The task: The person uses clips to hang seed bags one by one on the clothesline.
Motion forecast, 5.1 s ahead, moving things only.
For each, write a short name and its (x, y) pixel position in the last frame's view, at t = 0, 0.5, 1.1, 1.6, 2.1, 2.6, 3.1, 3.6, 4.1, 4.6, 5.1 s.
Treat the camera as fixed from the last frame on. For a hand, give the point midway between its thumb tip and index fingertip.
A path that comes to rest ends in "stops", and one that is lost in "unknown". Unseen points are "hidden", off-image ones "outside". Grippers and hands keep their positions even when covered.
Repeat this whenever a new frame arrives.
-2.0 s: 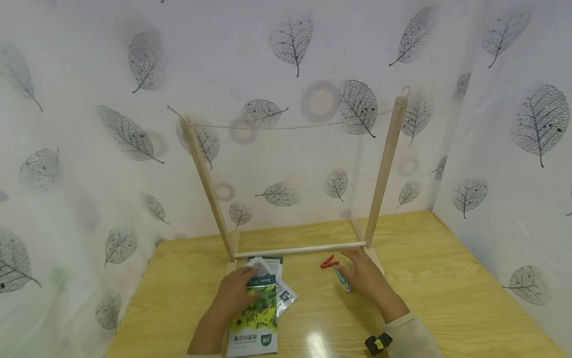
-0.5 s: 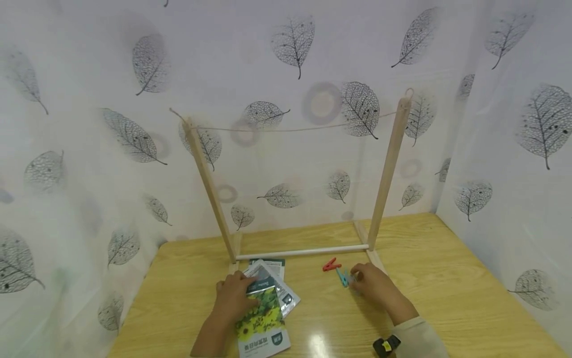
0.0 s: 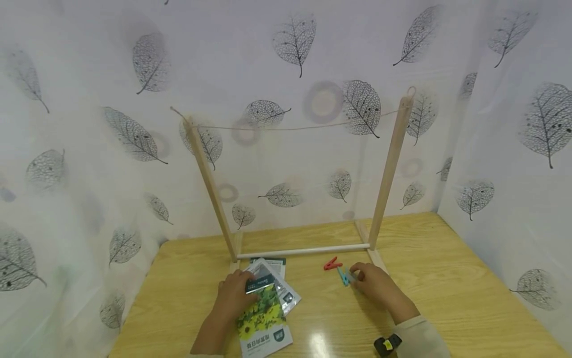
sunflower seed packet: (263, 315) (263, 313) (266, 308) (270, 299) (270, 290) (269, 280) (267, 271) (266, 264) (262, 260) (264, 257) (260, 250)
gray clip: (354, 277) (354, 277) (355, 275) (355, 271) (354, 269) (354, 265) (355, 263) (356, 263) (354, 261) (353, 258) (350, 256)
left hand: (257, 289) (254, 285) (254, 281) (254, 278) (254, 271) (250, 266) (245, 263) (243, 260) (237, 257) stops
right hand: (351, 279) (353, 278) (354, 274) (354, 271) (353, 271) (353, 268) (353, 262) (351, 257) (352, 255) (354, 252) (348, 251)

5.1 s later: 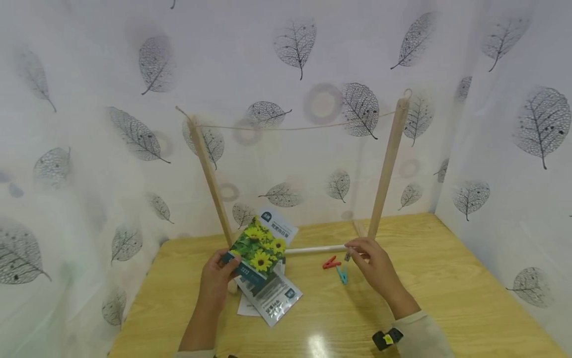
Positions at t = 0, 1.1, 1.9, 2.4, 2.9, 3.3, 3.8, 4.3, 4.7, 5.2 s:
sunflower seed packet: (260, 249) (257, 239) (255, 234) (255, 232) (254, 230) (253, 229) (253, 226) (252, 225) (251, 224) (248, 220)
gray clip: (349, 255) (349, 240) (345, 225) (343, 220) (337, 214) (332, 210) (327, 201) (319, 191) (313, 185) (307, 176)
left hand: (238, 255) (237, 253) (237, 246) (237, 246) (236, 246) (236, 244) (235, 241) stops
right hand: (347, 249) (351, 234) (348, 219) (345, 215) (339, 209) (334, 206) (329, 197) (319, 187) (312, 181) (305, 172)

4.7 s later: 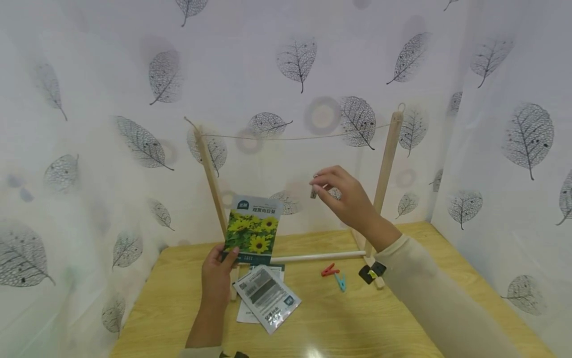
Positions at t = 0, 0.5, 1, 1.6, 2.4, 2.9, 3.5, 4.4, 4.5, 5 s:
sunflower seed packet: (252, 230) (249, 226) (247, 224) (247, 222) (245, 218) (243, 215) (241, 210) (242, 203) (242, 202) (243, 197)
gray clip: (314, 191) (308, 183) (302, 175) (291, 159) (267, 138) (258, 130) (247, 129) (236, 129) stops
left hand: (234, 245) (235, 244) (234, 241) (234, 238) (232, 234) (230, 231) (227, 228) (225, 220) (226, 220) (227, 215)
right hand: (313, 187) (306, 178) (301, 170) (291, 153) (265, 130) (256, 121) (244, 120) (233, 117) (232, 117) (230, 122)

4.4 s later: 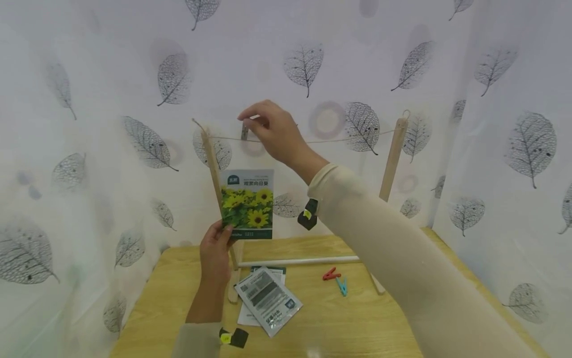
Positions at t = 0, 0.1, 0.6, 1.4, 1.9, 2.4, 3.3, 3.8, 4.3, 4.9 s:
sunflower seed packet: (248, 205) (248, 204) (248, 199) (246, 192) (245, 189) (245, 188) (243, 185) stops
gray clip: (244, 131) (244, 131) (242, 135) (241, 144) stops
left hand: (229, 222) (230, 221) (231, 217) (229, 210) (228, 208) (228, 209) (225, 210) (224, 215) (220, 221) (222, 225)
right hand: (241, 120) (240, 120) (237, 124) (235, 132) (236, 135) (236, 138) (238, 137) (245, 131) (254, 131) (268, 135)

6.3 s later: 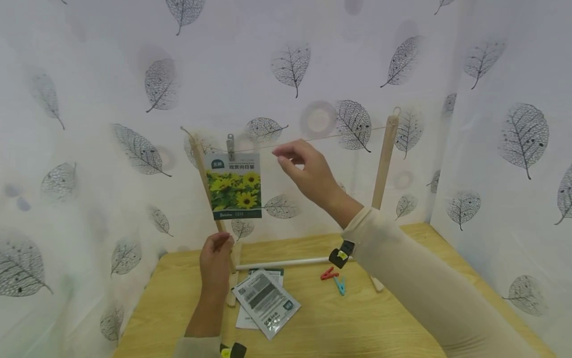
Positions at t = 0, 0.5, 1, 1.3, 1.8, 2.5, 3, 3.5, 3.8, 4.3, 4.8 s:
left hand: (228, 236) (230, 237) (233, 238) (235, 239) (238, 242) (239, 244) (244, 247) (245, 250) (246, 252) (247, 255) (249, 257)
right hand: (276, 156) (280, 162) (288, 163) (293, 165) (302, 170) (307, 180) (312, 186) (316, 193) (319, 197) (320, 202) (323, 208)

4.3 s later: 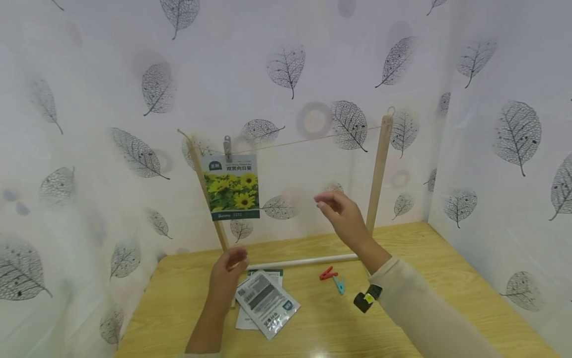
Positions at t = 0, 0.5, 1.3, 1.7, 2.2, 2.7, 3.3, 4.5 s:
left hand: (246, 255) (247, 258) (250, 263) (251, 264) (255, 270) (256, 276) (260, 282) (265, 305)
right hand: (317, 202) (320, 208) (326, 220) (328, 225) (329, 234) (330, 242) (330, 251) (334, 268)

